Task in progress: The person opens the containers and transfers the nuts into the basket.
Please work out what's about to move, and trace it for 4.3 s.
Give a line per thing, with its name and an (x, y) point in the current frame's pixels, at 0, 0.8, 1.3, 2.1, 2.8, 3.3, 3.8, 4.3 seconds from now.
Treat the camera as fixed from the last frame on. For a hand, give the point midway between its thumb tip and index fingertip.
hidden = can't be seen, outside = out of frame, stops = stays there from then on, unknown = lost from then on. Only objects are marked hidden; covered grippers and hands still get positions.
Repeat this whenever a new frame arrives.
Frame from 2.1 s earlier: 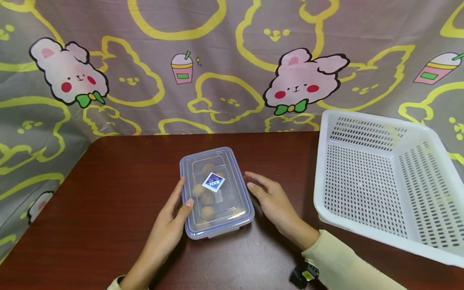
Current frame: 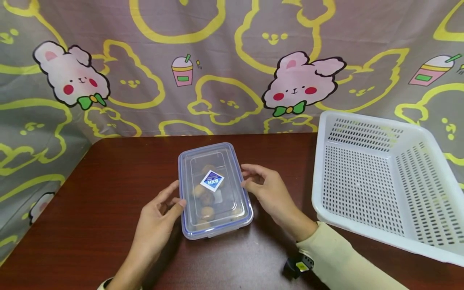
clear plastic lid with blue seal: (214, 188) (212, 185) (210, 175) (198, 173) (193, 180) (177, 182) (153, 193) (132, 197)
left hand: (181, 190) (179, 187) (175, 178) (163, 183) (157, 182) (138, 182) (117, 190) (101, 192)
right hand: (242, 176) (241, 171) (242, 164) (240, 163) (231, 166) (213, 170) (188, 181) (162, 184)

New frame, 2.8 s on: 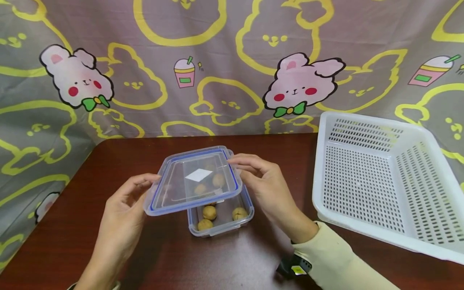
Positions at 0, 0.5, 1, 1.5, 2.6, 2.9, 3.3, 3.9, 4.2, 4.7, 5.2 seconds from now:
clear plastic lid with blue seal: (196, 179) (179, 181) (156, 192) (136, 196) (133, 201) stops
left hand: (160, 181) (142, 182) (121, 189) (105, 192) (106, 194) (104, 192) (98, 191) (118, 187) (137, 188) (166, 193) (190, 203)
right hand: (232, 165) (215, 169) (190, 181) (165, 184) (147, 191) (147, 192) (150, 188) (149, 184) (162, 181) (185, 184) (197, 185)

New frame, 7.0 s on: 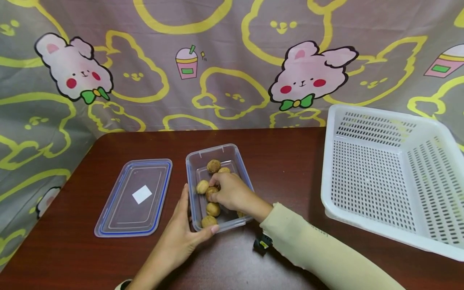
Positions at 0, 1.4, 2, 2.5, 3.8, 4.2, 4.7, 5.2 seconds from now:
dark brown walnut: (212, 193) (224, 181) (271, 159) (327, 133) (344, 151) (340, 157) stops
right hand: (209, 194) (220, 180) (266, 157) (328, 129) (343, 148) (337, 155) (336, 154) (345, 133)

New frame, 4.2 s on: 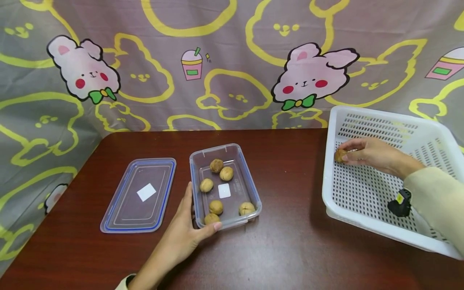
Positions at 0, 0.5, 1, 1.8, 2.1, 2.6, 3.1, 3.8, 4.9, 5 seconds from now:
right hand: (339, 154) (337, 154) (347, 133) (308, 126) (279, 135) (246, 155) (232, 167) (214, 197) (210, 208) (209, 206)

